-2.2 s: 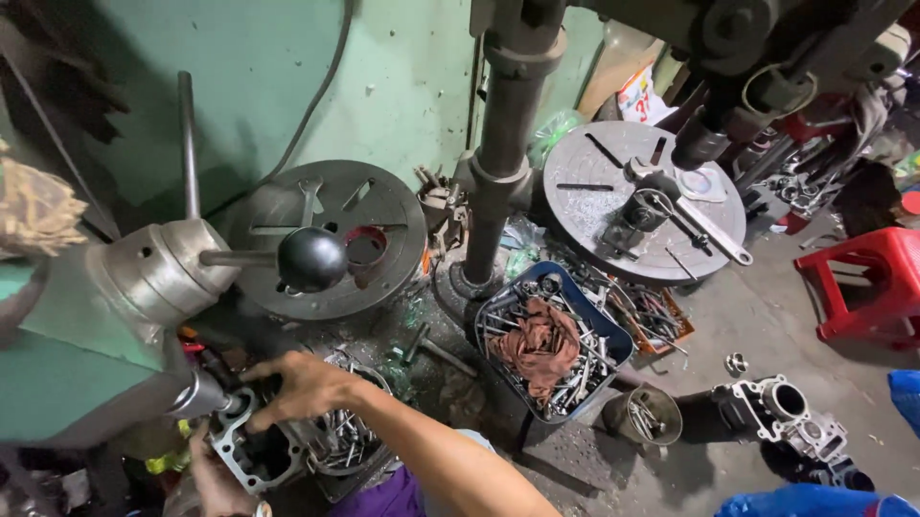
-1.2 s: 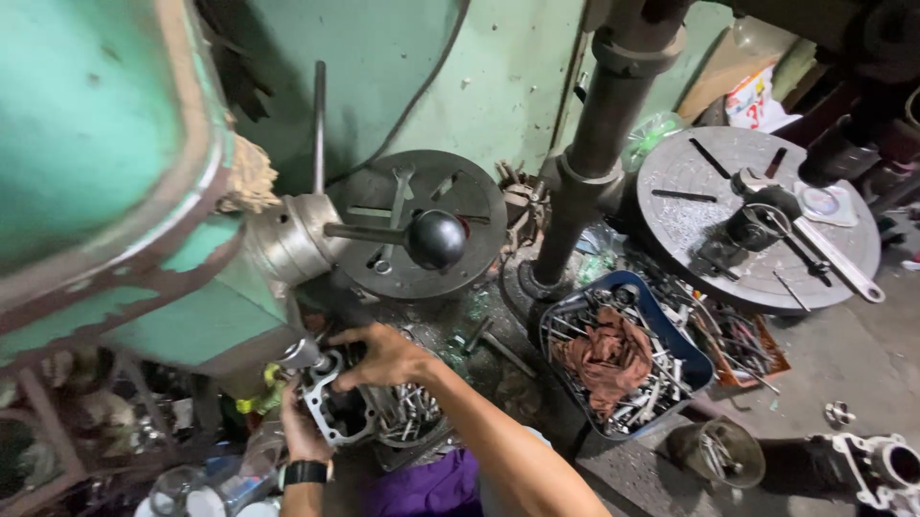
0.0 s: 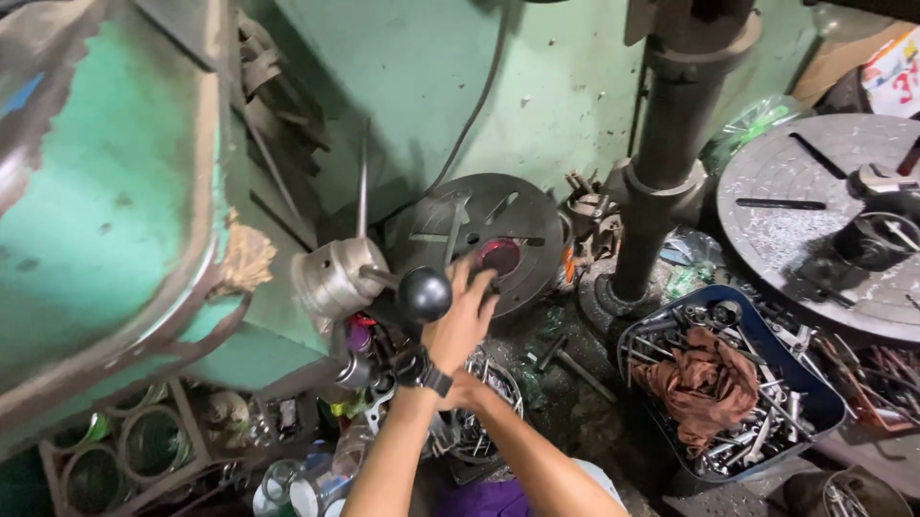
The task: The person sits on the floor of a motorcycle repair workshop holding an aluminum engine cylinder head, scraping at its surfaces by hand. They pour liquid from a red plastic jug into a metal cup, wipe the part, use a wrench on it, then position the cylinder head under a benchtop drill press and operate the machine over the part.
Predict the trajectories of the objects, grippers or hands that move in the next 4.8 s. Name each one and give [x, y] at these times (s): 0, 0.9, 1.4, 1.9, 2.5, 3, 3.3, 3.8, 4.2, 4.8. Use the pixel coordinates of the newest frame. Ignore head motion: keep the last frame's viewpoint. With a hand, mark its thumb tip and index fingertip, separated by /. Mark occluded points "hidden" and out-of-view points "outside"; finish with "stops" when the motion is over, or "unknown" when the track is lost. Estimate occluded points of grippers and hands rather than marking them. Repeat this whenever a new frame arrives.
aluminum engine cylinder head: [391, 412] [390, 405] [379, 423] [408, 417] [414, 417] stops
left hand: [495, 303]/[492, 278] [491, 283]/[490, 261] [441, 334]/[445, 327] [303, 426]/[313, 404] [353, 395]/[393, 373] [364, 393]/[398, 382] [361, 394]/[393, 380] [367, 391]/[402, 381] [366, 396]/[396, 383] [367, 396]/[395, 380]

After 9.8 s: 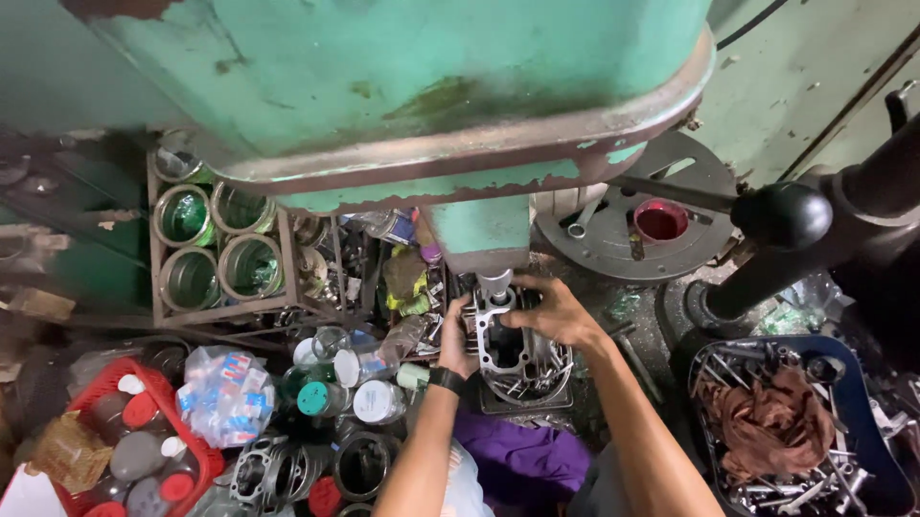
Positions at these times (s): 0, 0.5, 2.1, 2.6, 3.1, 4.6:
aluminum engine cylinder head: [505, 336] [505, 341] [497, 327] [488, 331] [491, 336] [502, 359]
right hand: [506, 321]/[506, 285] [505, 323]/[509, 286] [480, 313]/[480, 269] [488, 318]/[488, 272] [494, 319]/[491, 274] [502, 342]/[505, 305]

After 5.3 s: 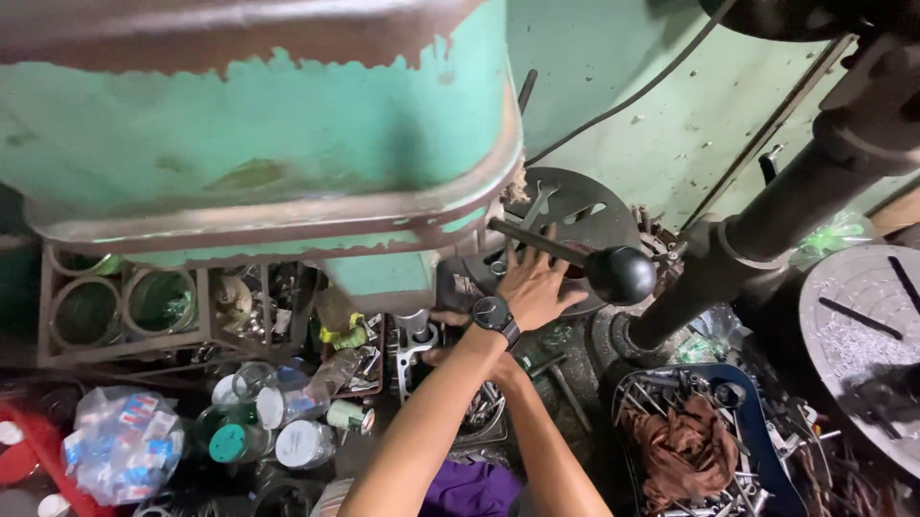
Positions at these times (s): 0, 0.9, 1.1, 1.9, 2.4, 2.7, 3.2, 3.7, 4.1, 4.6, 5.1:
left hand: [583, 296]/[574, 243] [314, 360]/[376, 335] [366, 326]/[392, 324] [392, 327]/[429, 332] [394, 328]/[429, 333] [396, 327]/[427, 335] [400, 326]/[430, 337] [395, 325]/[427, 330] [397, 326]/[428, 328] [395, 326]/[430, 329] [399, 327]/[434, 336]

